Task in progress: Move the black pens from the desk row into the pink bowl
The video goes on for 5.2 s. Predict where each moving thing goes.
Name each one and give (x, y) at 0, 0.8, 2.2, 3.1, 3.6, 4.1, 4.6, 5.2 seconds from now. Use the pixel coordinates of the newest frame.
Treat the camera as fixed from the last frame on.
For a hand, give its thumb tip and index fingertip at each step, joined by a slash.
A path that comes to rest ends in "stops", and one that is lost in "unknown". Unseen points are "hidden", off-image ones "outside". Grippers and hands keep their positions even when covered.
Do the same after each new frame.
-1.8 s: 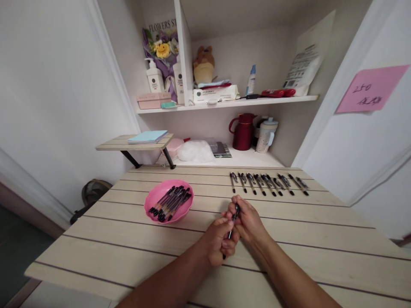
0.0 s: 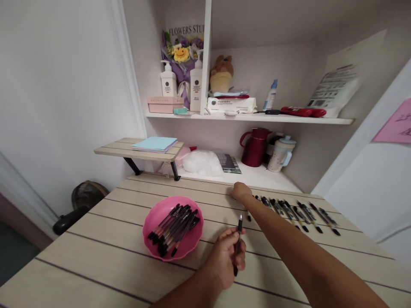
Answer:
black gel pen: (238, 244) (239, 244) (239, 242) (239, 252) (240, 259) (239, 258) stops
clear and black pen cap: (240, 206) (235, 196) (234, 195) (238, 198) stops
right hand: (234, 195)/(235, 191) (247, 214)/(254, 218) (235, 197)/(240, 198) (238, 213)/(238, 225) (239, 222)/(241, 230) (238, 222)/(237, 230) (240, 222)/(237, 228) (241, 221)/(236, 228)

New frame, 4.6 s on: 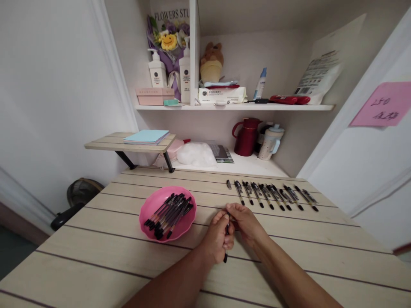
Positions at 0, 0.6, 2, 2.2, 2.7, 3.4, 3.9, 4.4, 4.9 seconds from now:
black gel pen: (227, 234) (227, 233) (227, 234) (227, 234) (223, 228) (224, 194) (228, 188) stops
left hand: (231, 215)/(230, 218) (231, 215)/(230, 218) (231, 217)/(232, 220) (231, 217)/(232, 220) (220, 209)/(222, 213) (210, 205)/(216, 203) (214, 207)/(219, 204) stops
right hand: (228, 204)/(226, 210) (229, 203)/(225, 211) (232, 192)/(234, 193) (231, 191)/(233, 192) (232, 216)/(235, 229) (229, 205)/(229, 207) (231, 198)/(231, 198) stops

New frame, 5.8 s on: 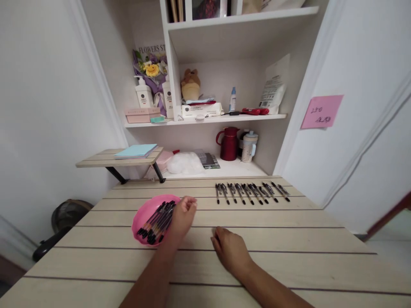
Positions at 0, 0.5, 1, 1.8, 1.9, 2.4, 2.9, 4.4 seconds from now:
black gel pen: hidden hidden (159, 200) (232, 242) (234, 243) (235, 248) (213, 222) (214, 223)
clear and black pen cap: hidden hidden (164, 192) (236, 223) (238, 223) (252, 213) (227, 199) (210, 189)
left hand: (194, 205)/(195, 203) (158, 217)/(154, 219) (170, 207)/(165, 202) (239, 235)/(237, 240) (240, 237)/(240, 240) (239, 239)/(243, 233) (213, 215)/(215, 211) (214, 213)/(216, 212)
right hand: (216, 239)/(217, 241) (216, 239)/(217, 240) (216, 234)/(218, 240) (238, 210)/(234, 214) (240, 210)/(237, 214) (257, 201)/(251, 202) (225, 190)/(228, 197) (218, 200)/(223, 204)

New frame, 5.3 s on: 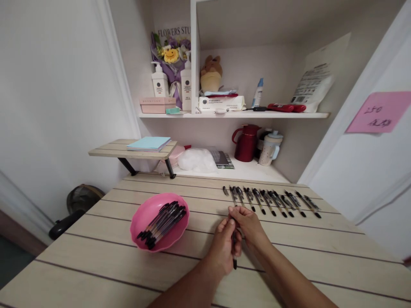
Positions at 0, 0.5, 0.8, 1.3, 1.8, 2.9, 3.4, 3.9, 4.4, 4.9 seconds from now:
black gel pen: (234, 241) (234, 239) (234, 239) (234, 240) (236, 241) (234, 240) (233, 241) (227, 233) (219, 223) (223, 199)
left hand: (234, 219)/(236, 227) (234, 219)/(236, 227) (235, 220)/(237, 227) (234, 220)/(236, 227) (238, 223)/(240, 230) (234, 222)/(238, 229) (235, 223)/(237, 229) (221, 215)/(226, 220) (213, 211)/(217, 213) (212, 212)/(213, 209)
right hand: (230, 207)/(232, 218) (233, 207)/(229, 214) (233, 207)/(229, 213) (232, 208)/(232, 217) (243, 201)/(242, 201) (231, 198)/(233, 200) (229, 198)/(232, 200) (233, 208)/(237, 222) (228, 238)/(228, 242) (227, 206)/(227, 207)

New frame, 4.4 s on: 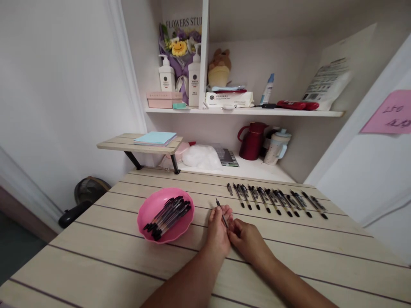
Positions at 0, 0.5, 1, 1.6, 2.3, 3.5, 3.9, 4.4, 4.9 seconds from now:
black gel pen: (225, 219) (228, 195) (229, 192) (230, 192) (232, 196) stops
black gel pen: hidden hidden hidden hidden hidden hidden (259, 264) (266, 274) (262, 279)
clear and black pen cap: hidden hidden hidden hidden hidden hidden (264, 237) (272, 251) (289, 238)
right hand: (232, 233)/(233, 238) (231, 203)/(231, 204) (232, 199)/(232, 199) (231, 198)/(232, 198) (236, 246)/(234, 248) (236, 251)/(235, 256) (283, 233)/(261, 224) (274, 232)/(264, 233) (294, 228)/(284, 222)

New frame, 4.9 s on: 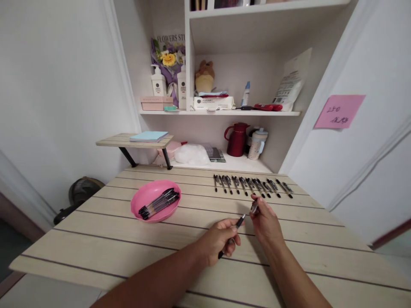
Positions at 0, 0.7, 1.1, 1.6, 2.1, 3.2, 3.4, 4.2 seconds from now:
black gel pen: (232, 236) (206, 208) (207, 205) (207, 204) (209, 214) (208, 212) (209, 212) (205, 207)
clear and black pen cap: (254, 207) (220, 189) (210, 177) (208, 179) stops
left hand: (239, 228)/(243, 225) (208, 199)/(210, 198) (208, 197)/(211, 197) (208, 197)/(210, 198) (214, 201)/(213, 205) (211, 198)/(212, 202) (213, 200)/(215, 205) (206, 195)/(208, 198)
right hand: (258, 199)/(252, 198) (220, 183)/(219, 182) (211, 174)/(210, 173) (210, 172)/(210, 178) (211, 190)/(214, 197) (213, 190)/(211, 194) (214, 188)/(213, 191) (211, 184)/(210, 187)

